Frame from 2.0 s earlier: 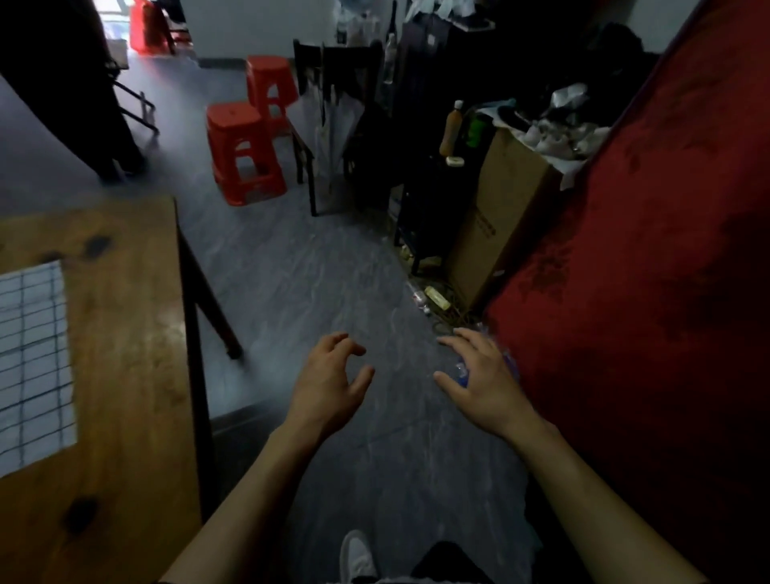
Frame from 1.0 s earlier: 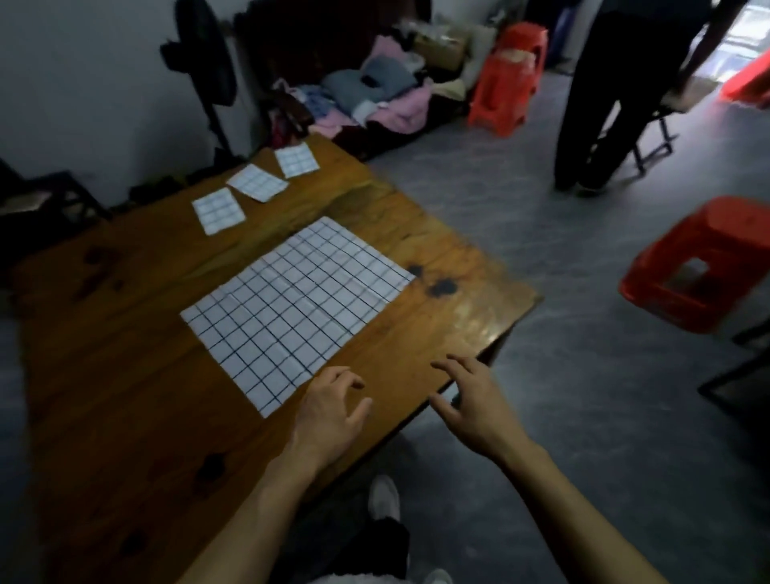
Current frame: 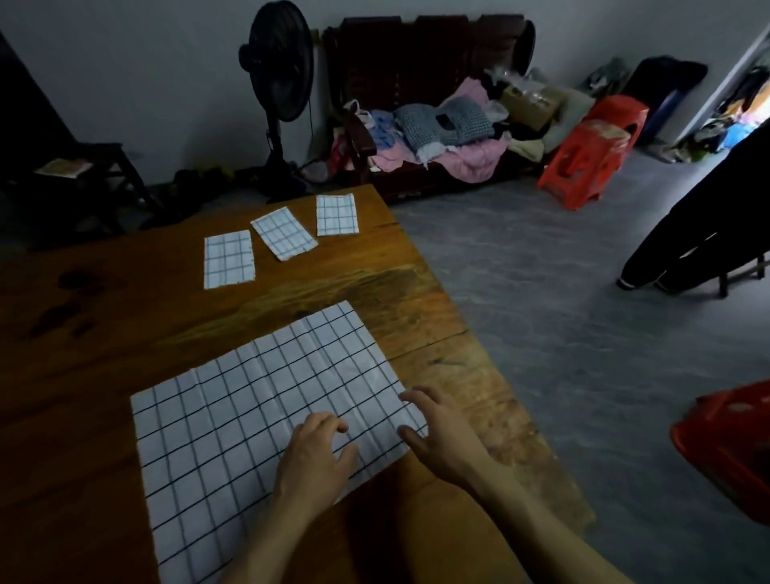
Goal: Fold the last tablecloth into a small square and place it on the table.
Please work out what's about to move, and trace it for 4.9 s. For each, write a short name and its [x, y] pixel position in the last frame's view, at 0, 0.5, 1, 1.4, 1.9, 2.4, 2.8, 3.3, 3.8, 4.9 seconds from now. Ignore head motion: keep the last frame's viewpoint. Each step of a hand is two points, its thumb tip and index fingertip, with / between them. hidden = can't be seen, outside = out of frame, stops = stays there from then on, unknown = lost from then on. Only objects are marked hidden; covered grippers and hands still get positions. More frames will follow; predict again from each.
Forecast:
white checked tablecloth: [265, 427] [265, 427] [265, 427] [285, 431] [279, 447] [243, 512] outside outside outside outside
left hand: [356, 438]/[349, 425] [421, 410]/[405, 395] [416, 423]/[399, 410] [399, 420]/[400, 420] [375, 496]/[373, 502] outside outside outside outside outside
right hand: [398, 425]/[399, 392] [443, 390]/[434, 368] [442, 394]/[432, 372] [442, 392]/[426, 361] [392, 439]/[377, 427] [334, 538]/[334, 541] outside outside outside [251, 506]/[249, 465]

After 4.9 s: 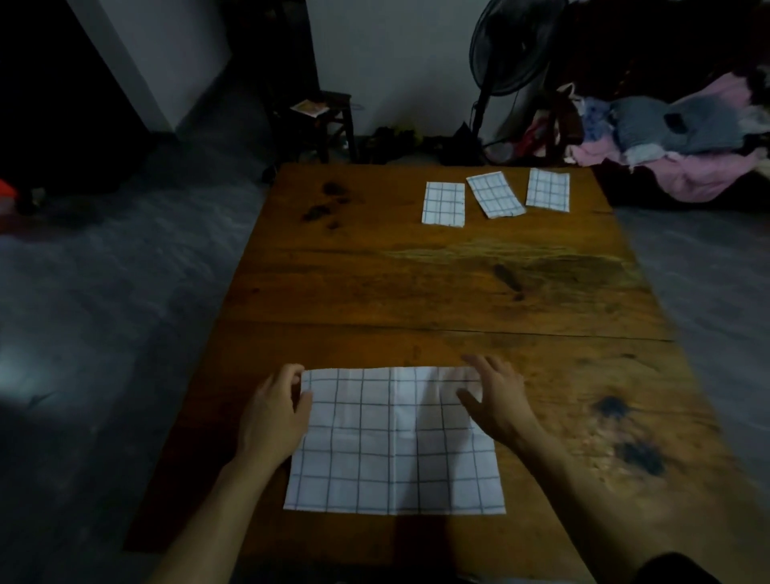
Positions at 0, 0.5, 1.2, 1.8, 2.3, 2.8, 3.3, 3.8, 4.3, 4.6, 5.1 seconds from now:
white checked tablecloth: [393, 440] [395, 437] [392, 444] [394, 441] [412, 458] [450, 527] [502, 525] [499, 506] [498, 483] [498, 483] [478, 484]
left hand: [309, 389]/[304, 367] [368, 461]/[370, 424] [314, 511]/[331, 480] [304, 495]/[321, 474] [368, 509]/[364, 512] [370, 559]/[381, 551] [439, 567]/[446, 568] [455, 483]/[449, 459] [433, 502]/[429, 452] [440, 499]/[429, 444] [419, 516]/[417, 454]
right hand: [461, 391]/[462, 361] [419, 458]/[414, 426] [452, 501]/[452, 466] [444, 496]/[445, 475] [369, 530]/[375, 487] outside outside [565, 532]/[566, 524] [553, 499]/[566, 482] [546, 548]/[583, 502] [543, 545]/[567, 496]

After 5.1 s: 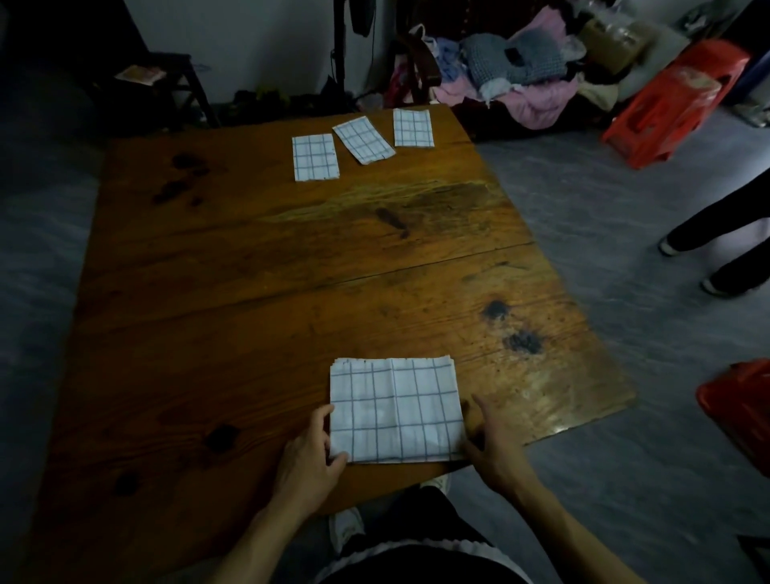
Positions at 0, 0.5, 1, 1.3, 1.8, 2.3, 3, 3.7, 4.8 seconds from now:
white checked tablecloth: [396, 409] [404, 412] [405, 412] [405, 413] [404, 412] [408, 407] [392, 381] [406, 444] [377, 424]
left hand: [349, 457]/[334, 403] [352, 446]/[347, 417] [384, 469]/[385, 427] [348, 477]/[355, 437] [345, 458]/[370, 420] [364, 433]/[364, 423] [328, 391]/[329, 377] [352, 432]/[337, 400] [336, 401]/[338, 388]
right hand: [459, 438]/[471, 392] [462, 446]/[470, 410] [424, 459]/[434, 411] [457, 456]/[465, 408] [454, 451]/[462, 406] [432, 431]/[445, 391] [440, 372]/[432, 361] [460, 416]/[450, 402] [418, 394]/[412, 380]

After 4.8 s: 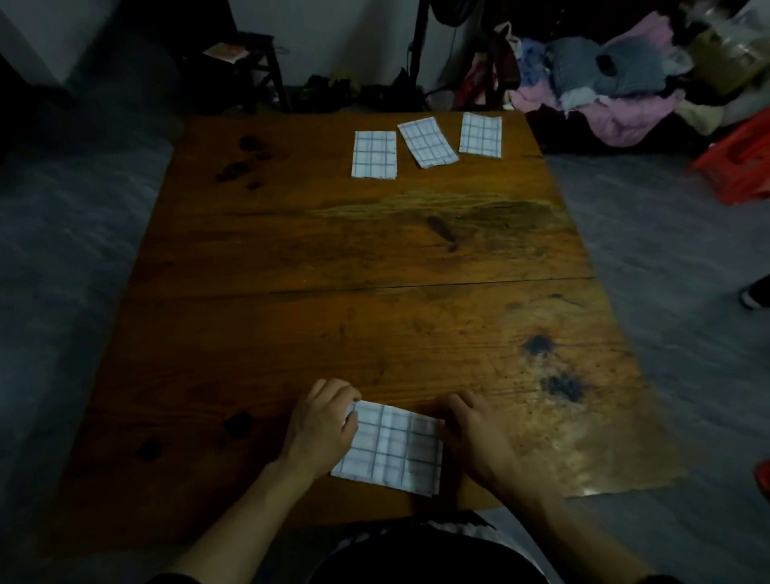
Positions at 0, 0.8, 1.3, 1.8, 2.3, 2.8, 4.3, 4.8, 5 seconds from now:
white checked tablecloth: [391, 446] [385, 444] [387, 444] [385, 449] [388, 373] [380, 385] [388, 440] [203, 574] outside
left hand: [353, 413]/[357, 400] [368, 446]/[365, 400] [355, 443]/[351, 396] [362, 420]/[368, 406] [351, 371]/[357, 364] [344, 383]/[347, 374] [364, 429]/[360, 433] outside outside
right hand: [439, 422]/[435, 406] [400, 464]/[413, 414] [433, 454]/[437, 420] [425, 449]/[431, 410] [426, 384]/[429, 380] [417, 391]/[416, 386] [401, 410]/[405, 409] [230, 518]/[242, 519] outside

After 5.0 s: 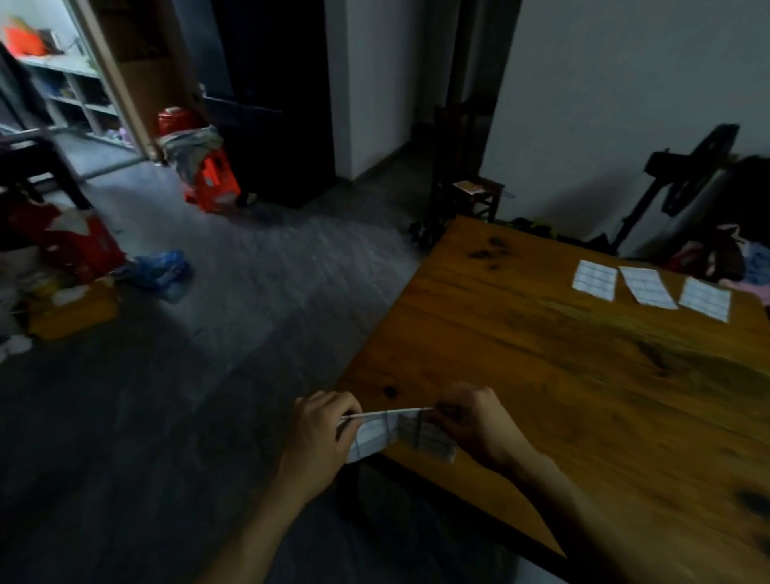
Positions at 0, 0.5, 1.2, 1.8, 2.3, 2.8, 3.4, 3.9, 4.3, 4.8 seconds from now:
white checked tablecloth: [397, 431] [205, 365] [239, 247] [313, 198] [329, 172] [372, 144] [418, 137] [449, 140] [497, 139] [524, 157]
left hand: [359, 419]/[353, 425] [166, 370]/[156, 366] [214, 251]/[212, 242] [293, 200]/[292, 193] [318, 166]/[317, 158] [362, 137]/[362, 131] [415, 133]/[416, 129] [446, 138]/[445, 138] [495, 134]/[495, 133] [533, 155]/[533, 151]
right hand: [429, 410]/[423, 414] [242, 353]/[244, 350] [267, 243]/[262, 236] [333, 200]/[328, 195] [344, 179]/[344, 174] [389, 150]/[387, 145] [427, 142]/[426, 137] [457, 144]/[455, 136] [505, 143]/[506, 140] [524, 163]/[527, 157]

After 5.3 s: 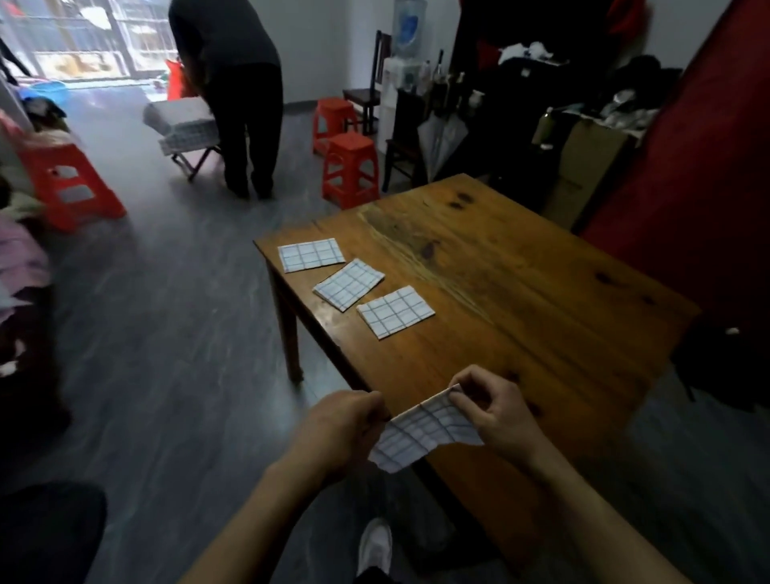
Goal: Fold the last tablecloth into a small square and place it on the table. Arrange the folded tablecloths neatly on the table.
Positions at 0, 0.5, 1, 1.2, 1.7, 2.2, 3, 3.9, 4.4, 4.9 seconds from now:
white checked tablecloth: [423, 431] [435, 334] [445, 321] [435, 315] [434, 320] [432, 336] [433, 338] [435, 338] [430, 331] [423, 321]
left hand: [386, 419]/[385, 420] [420, 335]/[425, 323] [439, 315]/[437, 318] [433, 309]/[432, 313] [435, 315]/[437, 317] [421, 329]/[433, 327] [414, 343]/[428, 335] [420, 348]/[431, 339] [411, 321]/[422, 315] [373, 289]/[383, 284]
right hand: [450, 394]/[450, 394] [445, 318]/[445, 316] [470, 301]/[470, 308] [465, 307]/[465, 312] [475, 326]/[480, 327] [436, 353]/[460, 355] [436, 354]/[463, 353] [433, 357]/[457, 357] [428, 343]/[448, 338] [384, 307]/[401, 305]

